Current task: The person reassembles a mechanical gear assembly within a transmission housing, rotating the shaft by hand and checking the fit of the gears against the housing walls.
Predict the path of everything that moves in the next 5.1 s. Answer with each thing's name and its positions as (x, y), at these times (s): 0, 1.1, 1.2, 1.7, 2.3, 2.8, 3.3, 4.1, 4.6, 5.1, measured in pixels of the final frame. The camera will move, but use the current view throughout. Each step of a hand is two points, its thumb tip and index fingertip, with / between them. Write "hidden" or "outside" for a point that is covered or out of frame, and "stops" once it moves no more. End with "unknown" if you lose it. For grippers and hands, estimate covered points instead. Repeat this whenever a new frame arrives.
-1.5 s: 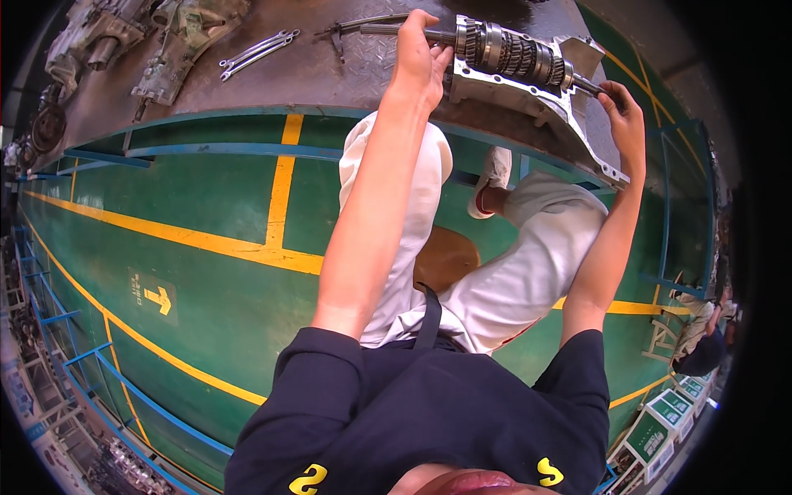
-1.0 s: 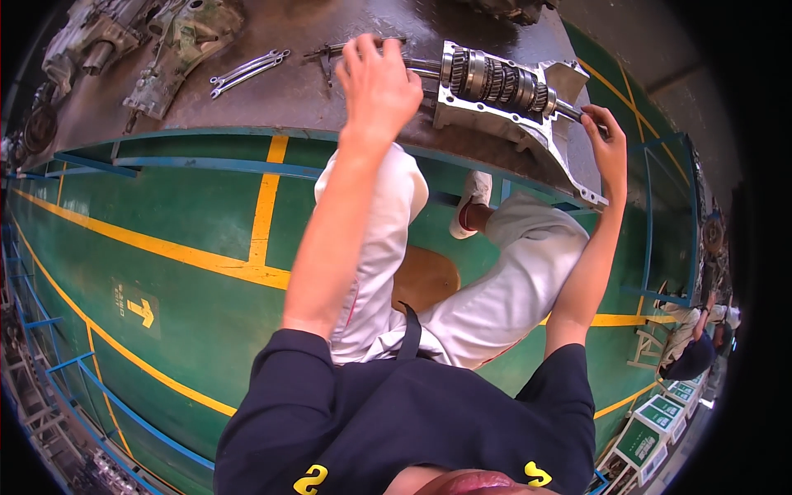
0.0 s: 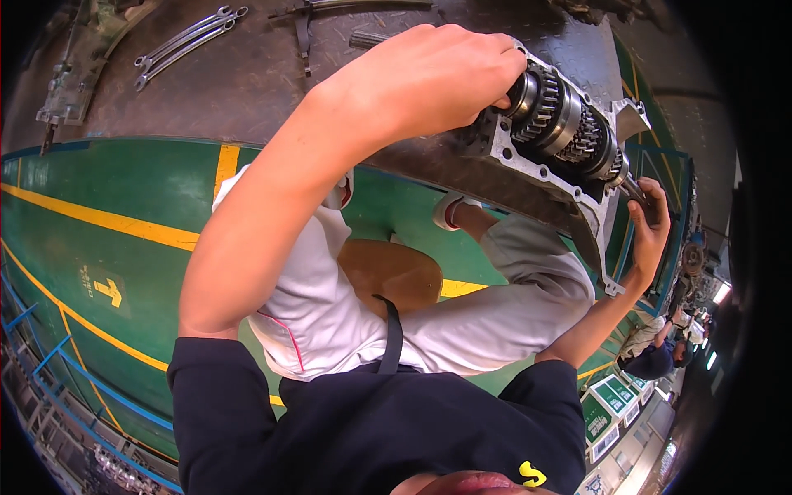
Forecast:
steel transmission shaft with gears: (567, 121) (572, 118) (571, 119) (573, 121) (555, 122) (537, 111) (555, 120) (539, 103) (535, 95) (544, 111)
left hand: (495, 96)/(496, 74) (490, 82)/(506, 74) (492, 82)/(507, 75) (487, 75)/(493, 64) (493, 93)/(491, 75) (467, 80)/(483, 61) (491, 82)/(502, 61) (396, 51)/(394, 40) (412, 46)/(404, 31) (439, 53)/(423, 43)
right hand: (635, 199)/(636, 184) (645, 187)/(643, 177) (650, 181)/(642, 177) (644, 203)/(641, 188) (630, 195)/(630, 181) (635, 162)/(614, 185) (648, 174)/(630, 193) (639, 167)/(618, 177) (630, 163)/(613, 187) (636, 174)/(611, 188)

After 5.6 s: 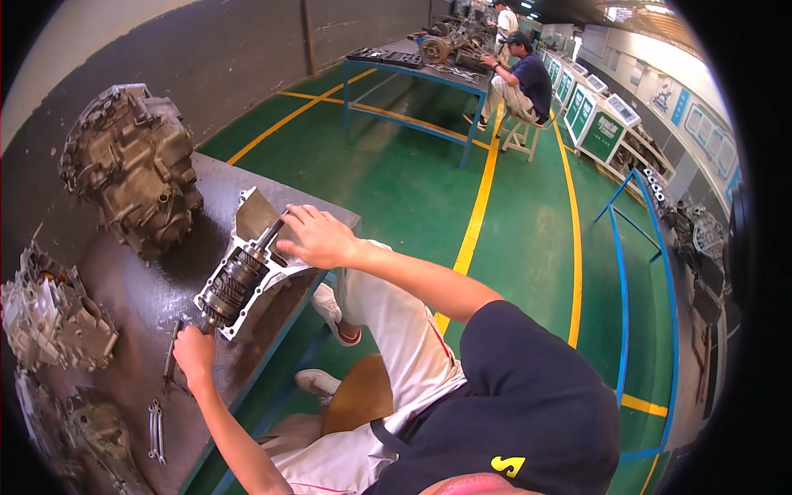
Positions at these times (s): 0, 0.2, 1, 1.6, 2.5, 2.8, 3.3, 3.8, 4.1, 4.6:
left hand: (206, 329)/(196, 336) (204, 329)/(195, 331) (204, 326)/(195, 328) (188, 333)/(183, 327) (198, 338)/(192, 337) (202, 335)/(197, 336) (205, 344)/(198, 343) (196, 340)/(191, 336) stops
right hand: (281, 248)/(285, 218) (280, 239)/(285, 205) (291, 247)/(296, 202) (282, 251)/(286, 206) (290, 255)/(288, 209) (298, 254)/(294, 207) (298, 265)/(294, 214) (290, 245)/(284, 217) (290, 253)/(273, 224) (285, 250)/(272, 223)

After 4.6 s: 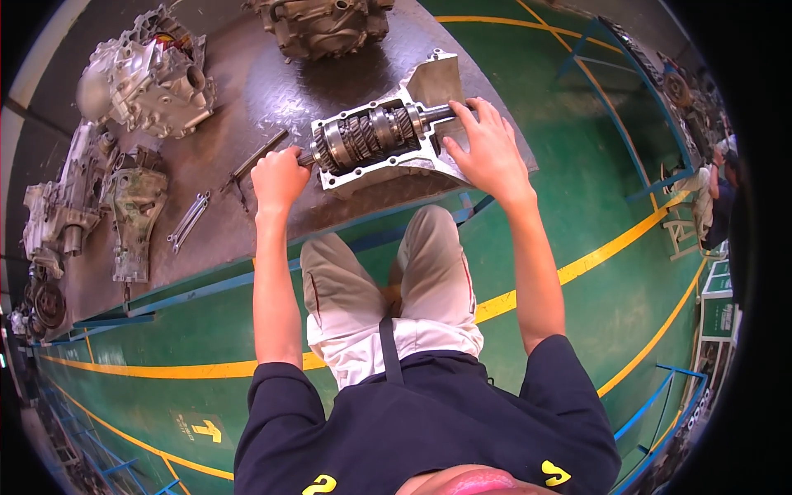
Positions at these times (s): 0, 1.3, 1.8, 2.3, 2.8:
steel transmission shaft with gears: (369, 136) (359, 149) (357, 147) (364, 139) (390, 127)
left hand: (300, 162)/(296, 154) (291, 171)/(287, 176) (283, 178)/(281, 173) (292, 165)/(290, 162) (325, 156)/(321, 156)
right hand: (453, 138)/(458, 102) (451, 159)/(455, 108) (442, 164)/(445, 113) (447, 152)/(450, 104) (480, 135)/(471, 99)

